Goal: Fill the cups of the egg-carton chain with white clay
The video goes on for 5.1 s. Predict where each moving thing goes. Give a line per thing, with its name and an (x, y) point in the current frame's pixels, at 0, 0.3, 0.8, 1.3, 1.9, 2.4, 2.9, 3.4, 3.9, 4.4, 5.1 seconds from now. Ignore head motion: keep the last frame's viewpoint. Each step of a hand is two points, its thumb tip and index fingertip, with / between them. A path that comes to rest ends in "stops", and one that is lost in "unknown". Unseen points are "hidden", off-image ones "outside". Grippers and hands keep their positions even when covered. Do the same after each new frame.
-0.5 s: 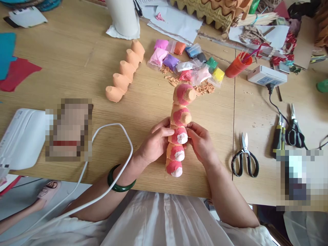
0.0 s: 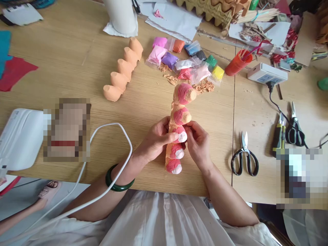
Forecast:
egg-carton chain with red and white clay: (179, 130) (177, 130) (178, 130) (178, 130) (172, 129) (175, 130) (175, 129) (175, 129) (180, 127) (181, 128) (181, 130)
left hand: (182, 134)/(178, 126) (183, 135)/(178, 127) (183, 132)/(179, 129) (183, 133)/(179, 128) (173, 120)/(177, 125) (176, 121)/(178, 125) (177, 131)/(178, 125) (178, 128)/(178, 127) (183, 130)/(183, 111) (181, 126)/(180, 106) (178, 124)/(182, 113)
right hand: (183, 127)/(180, 129) (183, 128)/(179, 130) (183, 128)/(179, 129) (184, 127)/(179, 128) (181, 123)/(181, 131) (180, 128)/(181, 135) (180, 130)/(180, 134) (180, 130)/(181, 135) (183, 125)/(187, 134) (186, 123)/(186, 130) (188, 124)/(191, 132)

